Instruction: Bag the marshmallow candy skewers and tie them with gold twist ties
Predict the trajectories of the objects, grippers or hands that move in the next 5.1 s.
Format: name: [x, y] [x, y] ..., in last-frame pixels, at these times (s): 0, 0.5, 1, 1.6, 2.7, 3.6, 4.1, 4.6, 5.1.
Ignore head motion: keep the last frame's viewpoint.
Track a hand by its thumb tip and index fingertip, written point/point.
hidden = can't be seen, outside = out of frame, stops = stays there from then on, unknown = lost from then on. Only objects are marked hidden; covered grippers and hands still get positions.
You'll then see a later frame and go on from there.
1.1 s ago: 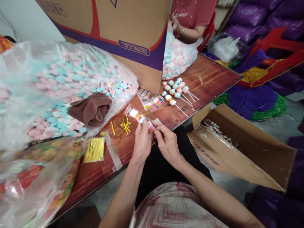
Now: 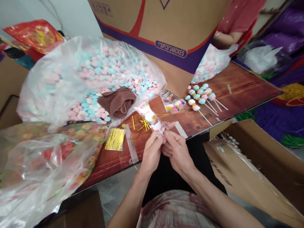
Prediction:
pastel marshmallow skewer: [152, 118] [115, 131] [126, 123] [151, 118] [179, 122] [189, 115] [222, 132] [232, 126] hidden
clear printed candy bag: [150, 117] [115, 130] [126, 122] [151, 116] [181, 120] [190, 114] [222, 131] [232, 125] hidden
gold twist tie: hidden [143, 121] [140, 123] [148, 130] [174, 133] hidden hidden hidden hidden
left hand: [163, 133]/[167, 127] [123, 141]/[122, 143] [131, 134]/[129, 136] [154, 132]/[149, 131] [176, 133]/[175, 131] [188, 126]/[188, 128] [224, 132]/[220, 147] [244, 141]/[241, 152] [175, 96]/[173, 96]
right hand: [164, 130]/[167, 142] [141, 133]/[139, 134] [142, 120]/[144, 119] [155, 129]/[156, 132] [175, 132]/[176, 135] [193, 131]/[187, 133] [231, 136]/[226, 137] [239, 149]/[230, 152] [245, 115]/[236, 115]

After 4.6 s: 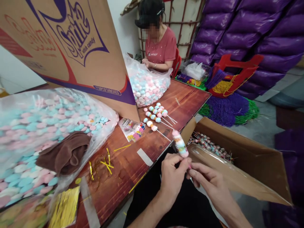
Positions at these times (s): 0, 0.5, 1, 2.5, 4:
pastel marshmallow skewer: [150, 124] [150, 124] [150, 124] [145, 131] [142, 161]
clear printed candy bag: hidden [133, 126] [130, 129] [125, 142] [125, 143]
left hand: [191, 158]/[193, 169] [135, 125]/[133, 125] [132, 133]/[132, 136] [141, 143]/[142, 140] [133, 157]/[137, 155]
right hand: [190, 169]/[187, 172] [188, 129]/[184, 129] [168, 123]/[166, 125] [143, 142]/[143, 140] [153, 171]/[152, 180]

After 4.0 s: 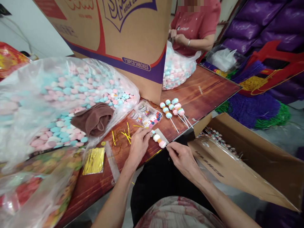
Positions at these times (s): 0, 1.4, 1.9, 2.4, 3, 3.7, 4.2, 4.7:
pastel marshmallow skewer: [157, 138] [165, 119] stops
clear printed candy bag: [143, 119] [143, 119] [143, 119] [143, 119] [143, 121] [148, 129] [151, 136] [149, 136]
brown cloth: [94, 119] [94, 119] [98, 115] [101, 117] [98, 119] stops
left hand: [151, 133]/[154, 131] [89, 128]/[91, 130] [96, 112]/[96, 115] [102, 120]/[95, 110] [143, 122]/[143, 123] [147, 130]/[145, 132] [148, 134]/[146, 134] [147, 133]/[145, 134]
right hand: [170, 147]/[168, 154] [158, 147]/[154, 143] [155, 150]/[150, 150] [156, 149]/[151, 149] [156, 148]/[151, 148] [153, 132]/[152, 134] [156, 135]/[157, 144] [159, 135]/[163, 145]

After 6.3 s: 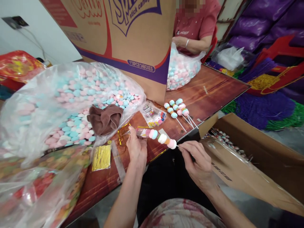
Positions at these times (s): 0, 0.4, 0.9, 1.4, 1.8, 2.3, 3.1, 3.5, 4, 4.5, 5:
pastel marshmallow skewer: [162, 139] [161, 141] [159, 145] [159, 144] [156, 140] [156, 141] [157, 140] [155, 141] [153, 139] [154, 142] [153, 144]
left hand: [132, 125]/[136, 127] [129, 126]/[134, 132] [127, 128]/[133, 136] [134, 126]/[138, 134] [138, 127]/[142, 131] [145, 129]/[148, 131] [149, 129]/[152, 133] [144, 128]/[152, 131] [145, 127]/[153, 131] [139, 124]/[145, 129] [141, 125]/[148, 131]
right hand: [183, 148]/[179, 148] [181, 151]/[178, 152] [178, 153]/[175, 157] [176, 149]/[175, 155] [174, 149]/[170, 150] [167, 150]/[167, 154] [174, 147]/[172, 151] [169, 150]/[168, 155] [166, 147]/[165, 152] [169, 148]/[169, 154] [166, 152]/[167, 160]

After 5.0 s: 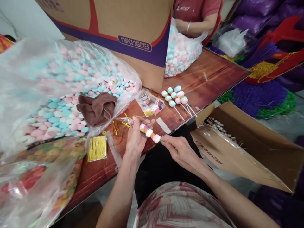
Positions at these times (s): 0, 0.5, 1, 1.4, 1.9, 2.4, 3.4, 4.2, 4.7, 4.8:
pastel marshmallow skewer: [150, 133] [153, 129] [152, 131] [153, 129] [153, 129] [152, 128] [150, 122] [148, 127] [145, 125] [146, 124]
clear printed candy bag: [134, 125] [135, 124] [137, 121] [139, 119] [141, 119] [143, 120] [142, 114] [138, 118] [139, 118] [141, 116]
left hand: [136, 113]/[144, 120] [137, 116]/[144, 119] [138, 116]/[142, 117] [141, 117]/[147, 119] [142, 117]/[151, 121] [141, 118]/[151, 121] [153, 121]/[158, 124] [143, 115]/[149, 120] [145, 116]/[149, 120] [149, 117]/[152, 121]
right hand: [163, 141]/[164, 149] [168, 136]/[163, 137] [167, 137]/[167, 144] [166, 138]/[164, 144] [170, 137]/[167, 142] [166, 137]/[162, 140] [161, 131]/[161, 138] [158, 135]/[160, 143] [159, 139]/[159, 146] [158, 139]/[158, 146]

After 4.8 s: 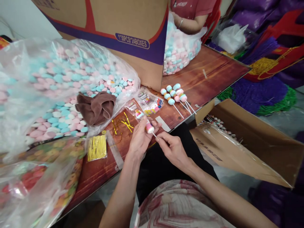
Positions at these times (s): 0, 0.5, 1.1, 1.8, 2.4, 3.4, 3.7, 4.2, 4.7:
pastel marshmallow skewer: [145, 122] [146, 117] [149, 116] [140, 117] [108, 139] [123, 127] [133, 123] [135, 120] [127, 121]
clear printed candy bag: [139, 115] [142, 112] [148, 115] [139, 116] [106, 137] [122, 126] [134, 122] [135, 118] [127, 119]
left hand: [147, 115]/[151, 119] [144, 118]/[144, 120] [153, 125]/[153, 129] [152, 124]/[155, 125] [118, 151]/[123, 144] [124, 139]/[122, 140] [134, 134]/[130, 136] [132, 133]/[133, 136] [129, 131]/[126, 136]
right hand: [157, 138]/[157, 144] [158, 133]/[156, 137] [158, 129]/[157, 134] [156, 134]/[159, 143] [125, 159]/[129, 173] [135, 131]/[141, 134] [134, 137]/[134, 138] [141, 135]/[145, 131] [150, 135]/[150, 140]

